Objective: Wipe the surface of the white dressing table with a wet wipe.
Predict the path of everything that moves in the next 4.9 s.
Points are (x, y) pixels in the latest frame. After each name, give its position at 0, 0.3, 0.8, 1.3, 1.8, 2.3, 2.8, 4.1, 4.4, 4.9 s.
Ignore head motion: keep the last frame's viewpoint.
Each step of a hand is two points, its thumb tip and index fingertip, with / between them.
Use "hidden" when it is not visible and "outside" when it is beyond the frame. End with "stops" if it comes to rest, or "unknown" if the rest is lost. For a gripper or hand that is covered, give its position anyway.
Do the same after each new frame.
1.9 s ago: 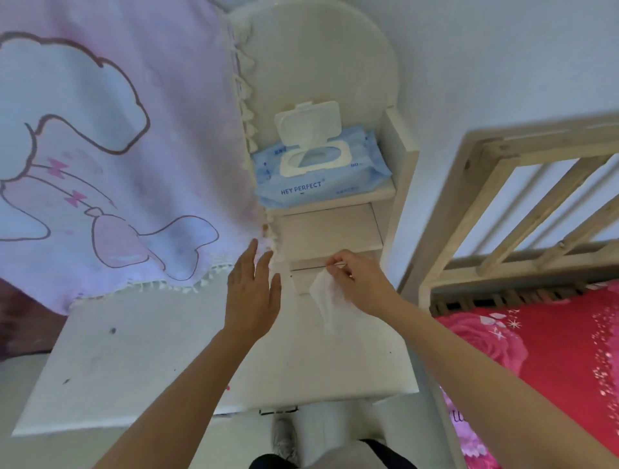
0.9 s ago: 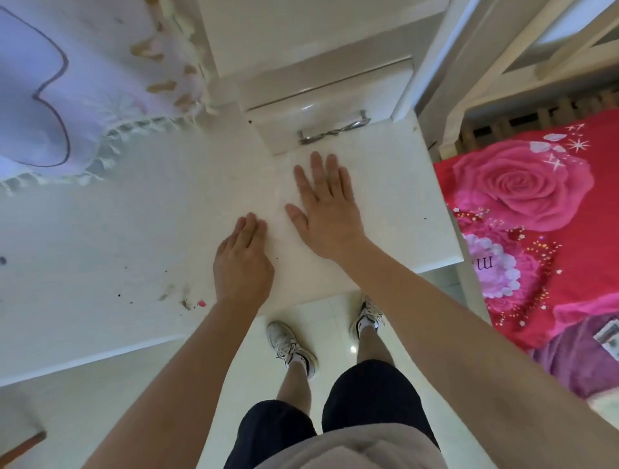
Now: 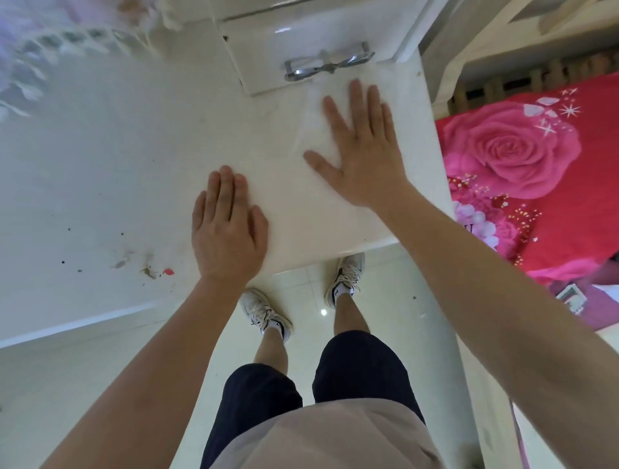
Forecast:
white wet wipe: (339, 121) (404, 151) (245, 149) (187, 151) (196, 160) (325, 168) (415, 189) (109, 227) (111, 164) (139, 122)
left hand: (250, 204)/(233, 177) (245, 205)/(233, 178) (135, 204)/(142, 176) (89, 205)/(111, 173) (84, 208)/(105, 166) (44, 298)/(28, 262) (68, 275)/(34, 253) outside outside outside
right hand: (313, 151)/(334, 99) (352, 175)/(399, 142) (241, 193)/(231, 154) (171, 176)/(172, 132) (183, 194)/(180, 155) (291, 190)/(316, 159) (376, 197)/(399, 165) (125, 233)/(114, 198) (101, 203)/(109, 162) (155, 137)/(138, 95)

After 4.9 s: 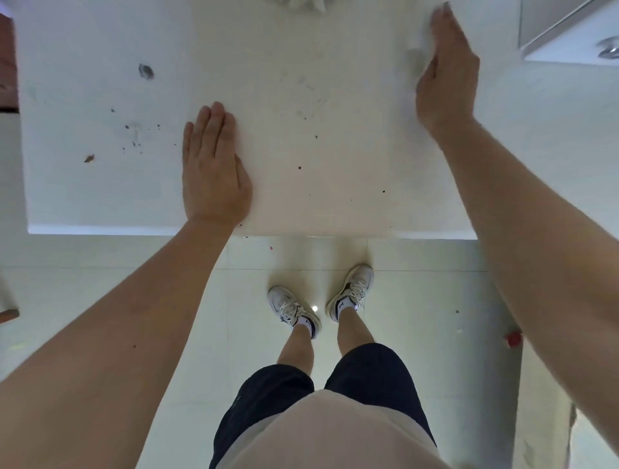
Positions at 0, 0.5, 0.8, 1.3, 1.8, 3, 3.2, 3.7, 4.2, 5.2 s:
white wet wipe: (423, 53) (352, 134) (476, 80) (445, 108) (332, 221) (317, 272) (392, 199) (500, 14) (514, 16) (612, 102)
left hand: (223, 151)/(221, 112) (225, 147)/(224, 116) (250, 142)/(231, 115) (232, 147)/(234, 117) (228, 149)/(231, 117) (255, 108)/(237, 65) (309, 79)/(292, 39) (311, 79)/(295, 46) (315, 76)/(295, 48) (324, 74)/(295, 53)
right hand: (447, 70)/(438, 26) (376, 149)/(344, 131) (475, 95)/(474, 82) (482, 132)/(462, 101) (360, 216)/(335, 199) (362, 273)/(336, 275) (429, 188)/(410, 181) (475, 3)/outside (466, 9)/outside (574, 93)/outside

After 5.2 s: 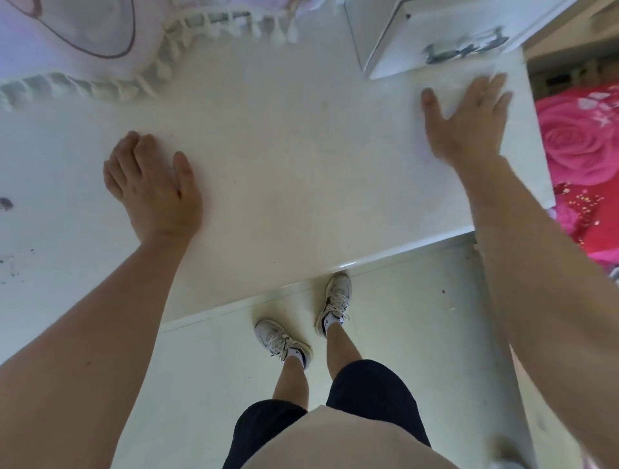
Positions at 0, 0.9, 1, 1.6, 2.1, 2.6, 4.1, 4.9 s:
white wet wipe: (469, 92) (260, 138) (248, 164) (253, 58) (241, 51) (77, 144) (232, 170) (101, 319)
left hand: (174, 155)/(144, 141) (165, 167)/(152, 147) (166, 171)/(153, 147) (168, 168)/(159, 148) (37, 172)/(50, 150) outside outside outside/(6, 351)
right hand: (429, 95)/(490, 79) (252, 178)/(250, 134) (255, 205)/(241, 162) (256, 96)/(250, 56) (210, 83)/(236, 42) (83, 168)/(83, 127) (198, 197)/(229, 154) (92, 362)/(93, 315)

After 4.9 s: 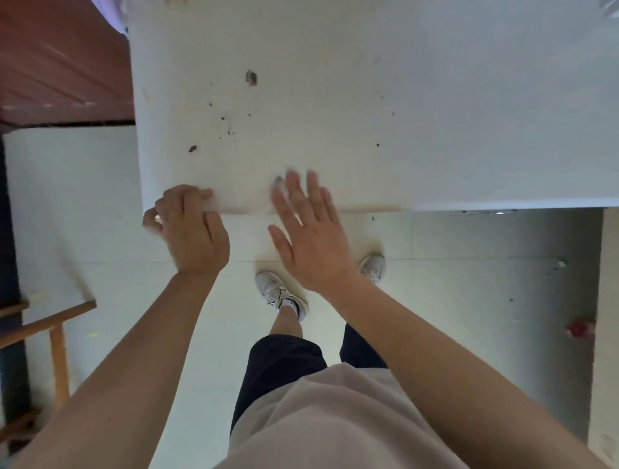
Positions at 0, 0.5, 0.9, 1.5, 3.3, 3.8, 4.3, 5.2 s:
white wet wipe: (290, 189) (247, 177) (214, 168) (234, 95) hidden (237, 36) (123, 73) (157, 64)
left hand: (200, 217)/(204, 196) (137, 117)/(130, 121) (125, 115)/(138, 137) (124, 113)/(140, 135) (132, 107)/(133, 131) (132, 96)/(147, 96) (111, 98)/(141, 107) (90, 108)/(148, 120)
right hand: (276, 223)/(282, 184) (333, 26)/(339, 31) (250, 177)/(225, 163) (236, 109)/(228, 98) (177, 51)/(143, 67) (244, 52)/(246, 63) (172, 70)/(146, 73) (205, 81)/(178, 57)

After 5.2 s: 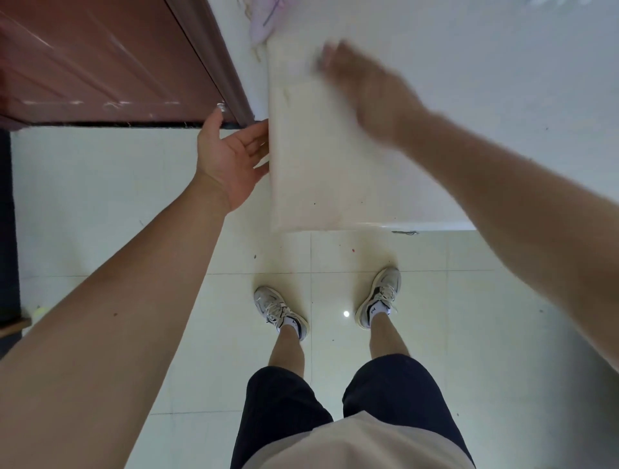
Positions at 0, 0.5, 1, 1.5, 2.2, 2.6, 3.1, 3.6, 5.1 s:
white wet wipe: (308, 66) (295, 266) (367, 59) (494, 123) (549, 165) (256, 199) (273, 252) (295, 322) outside
left hand: (226, 110)/(277, 125) (223, 124)/(277, 133) (241, 129)/(281, 140) (256, 123)/(288, 144) (259, 125)/(295, 145) (232, 110)/(281, 153) (242, 191)/(275, 203) outside unknown
right hand: (362, 86)/(329, 59) (348, 271)/(313, 264) (389, 94)/(375, 75) (572, 168)/(524, 122) (539, 250)/(558, 189) (295, 255)/(280, 224) (385, 266)/(372, 251) (321, 322)/(273, 306) unknown

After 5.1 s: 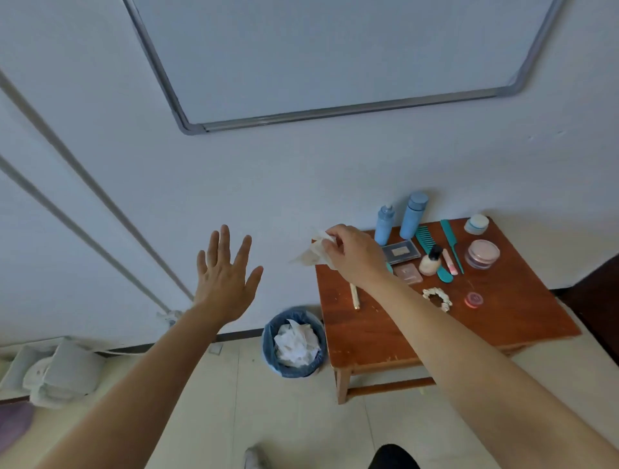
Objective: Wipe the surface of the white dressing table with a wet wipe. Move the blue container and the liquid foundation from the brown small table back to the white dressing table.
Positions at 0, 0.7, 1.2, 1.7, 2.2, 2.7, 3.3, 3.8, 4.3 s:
white wet wipe: (315, 251) (283, 290) (293, 333) (293, 333) (293, 333) (293, 333) hidden hidden hidden
teal blue round container: (388, 268) (388, 268) (388, 268) (388, 268) (388, 268) (388, 268) (388, 268) (369, 285) (492, 243)
liquid foundation bottle with black cap: (430, 261) (430, 261) (430, 261) (430, 261) (430, 261) (430, 261) (430, 261) (430, 262) (603, 263)
left hand: (259, 266)/(244, 234) (245, 322)/(246, 305) (268, 372)/(269, 360) (260, 329)/(260, 317) (266, 217)/(270, 198) (394, 245)/(390, 214) (393, 284)/(385, 254) (391, 279)/(384, 255) (531, 243)/(522, 213)
right hand: (326, 239)/(328, 234) (282, 293)/(284, 286) (297, 341)/(301, 335) (287, 316)/(295, 303) (327, 231)/(342, 211) (480, 275)/(514, 246) (451, 280)/(467, 256) (425, 260)/(429, 258) (588, 252)/(596, 258)

